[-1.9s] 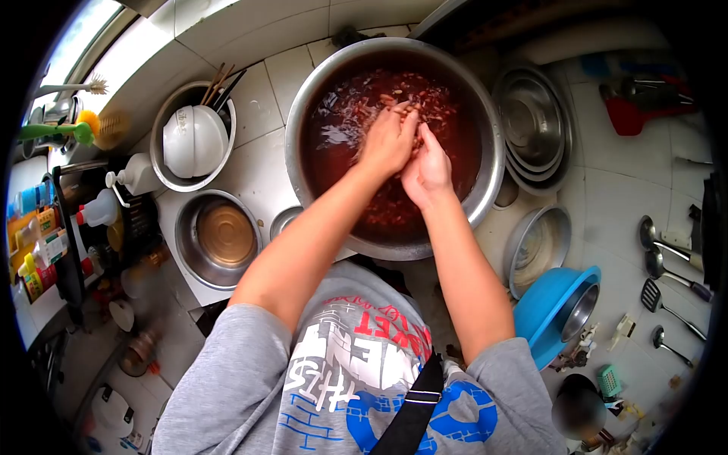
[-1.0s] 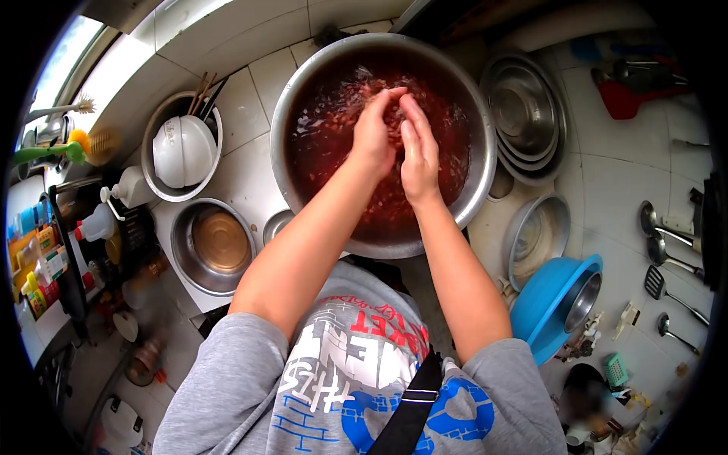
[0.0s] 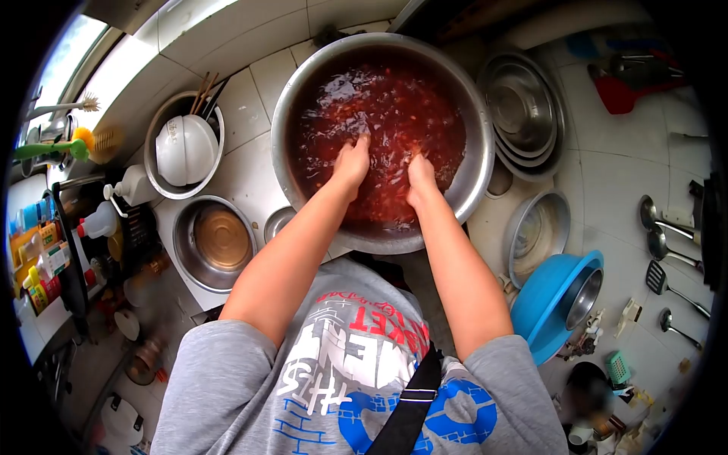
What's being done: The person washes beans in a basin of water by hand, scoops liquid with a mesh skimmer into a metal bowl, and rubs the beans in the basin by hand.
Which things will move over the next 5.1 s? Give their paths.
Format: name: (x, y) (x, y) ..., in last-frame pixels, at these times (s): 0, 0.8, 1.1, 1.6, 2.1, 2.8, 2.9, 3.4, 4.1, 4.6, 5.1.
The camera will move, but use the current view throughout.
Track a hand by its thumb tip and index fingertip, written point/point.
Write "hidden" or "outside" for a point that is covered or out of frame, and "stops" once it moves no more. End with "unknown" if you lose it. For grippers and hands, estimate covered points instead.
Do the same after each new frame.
red beans: (387, 159) (409, 134) (388, 152) (379, 150) (398, 136) (385, 127) (386, 122) (395, 120) (386, 106) (403, 96) (394, 132)
left hand: (362, 135)/(351, 143) (420, 115)/(423, 110) (350, 148)/(330, 134) (351, 122)/(376, 121) (408, 123)/(416, 115) (355, 98)/(358, 102) (362, 97)/(385, 101) (390, 81)/(396, 71) (348, 73)/(339, 77) (389, 72)/(415, 68) (367, 104)/(354, 91)
right hand: (414, 145)/(405, 147) (429, 102)/(414, 96) (431, 149)/(445, 144) (409, 144)/(389, 134) (419, 108)/(406, 107) (419, 113)/(401, 113) (415, 108)/(393, 102) (412, 105)/(395, 89) (428, 86)/(424, 89) (422, 76)/(421, 59) (436, 115)/(448, 105)

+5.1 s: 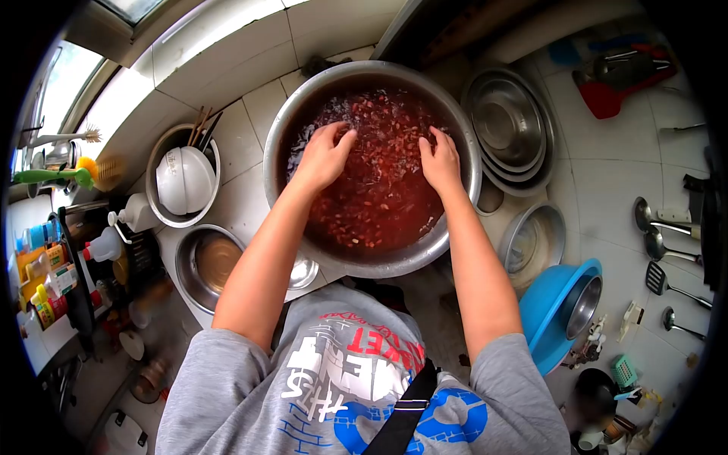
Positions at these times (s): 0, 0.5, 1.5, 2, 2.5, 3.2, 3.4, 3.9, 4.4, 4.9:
red beans: (381, 159) (378, 172) (378, 183) (369, 176) (388, 166) (374, 130) (383, 132) (374, 148) (375, 160) (394, 142)
left hand: (353, 134)/(341, 121) (357, 137)/(377, 143) (349, 182)/(319, 178) (351, 148)/(372, 147) (375, 138)/(395, 140) (351, 107)/(374, 106) (365, 108)/(387, 103) (362, 114)/(369, 110) (342, 134)/(324, 130) (390, 119)/(406, 112)
right hand: (422, 139)/(434, 127) (399, 149)/(381, 150) (412, 179)/(426, 180) (383, 169)/(370, 160) (405, 130)/(409, 118) (405, 119)/(385, 114) (401, 114)/(399, 95) (382, 135)/(368, 125) (418, 145)/(423, 147) (403, 122)/(405, 102)

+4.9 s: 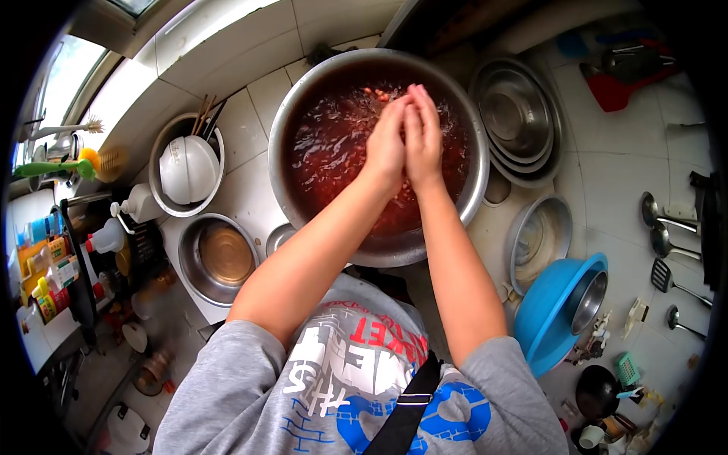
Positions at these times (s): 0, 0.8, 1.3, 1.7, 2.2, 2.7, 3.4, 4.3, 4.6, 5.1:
red beans: (402, 127) (381, 168) (399, 150) (405, 148) (380, 178) (389, 147) (380, 140) (400, 114) (408, 146) (381, 157)
left hand: (397, 105)/(414, 98) (351, 150)/(328, 149) (387, 119)/(407, 113) (389, 115)/(402, 115) (358, 159)/(331, 164) (377, 121)/(400, 122) (330, 98)/(319, 102) (400, 85)/(406, 77) (402, 121)/(412, 113) (351, 136)/(328, 135)
right hand: (411, 108)/(412, 89) (419, 153)/(428, 159) (412, 132)/(405, 111) (425, 111)/(421, 100) (406, 172)/(415, 179) (395, 133)/(392, 113) (435, 113)/(441, 116) (409, 107)/(397, 94) (427, 112)/(420, 104) (414, 138)/(421, 138)

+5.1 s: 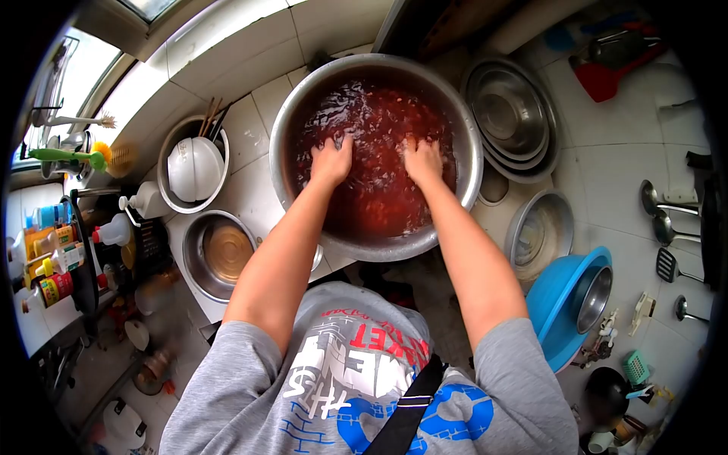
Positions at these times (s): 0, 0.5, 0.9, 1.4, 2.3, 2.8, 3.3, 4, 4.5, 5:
red beans: (378, 157) (377, 132) (383, 138) (376, 180) (380, 145) (378, 121) (376, 118) (377, 171) (371, 162) (382, 149)
left hand: (349, 136)/(328, 138) (366, 109)/(385, 109) (372, 110)/(390, 112) (349, 153)/(342, 163) (352, 98)/(355, 94) (360, 95)/(373, 103) (363, 79)/(390, 90) (348, 146)/(324, 140) (352, 134)/(381, 137) (357, 78)/(378, 88)
right hand: (410, 138)/(418, 139) (384, 123)/(381, 105) (396, 113)/(403, 100) (402, 164)/(399, 170) (409, 112)/(418, 99) (397, 104)/(390, 106) (378, 102)/(382, 88) (415, 161)/(430, 160) (391, 151)/(374, 147) (409, 118)/(419, 110)

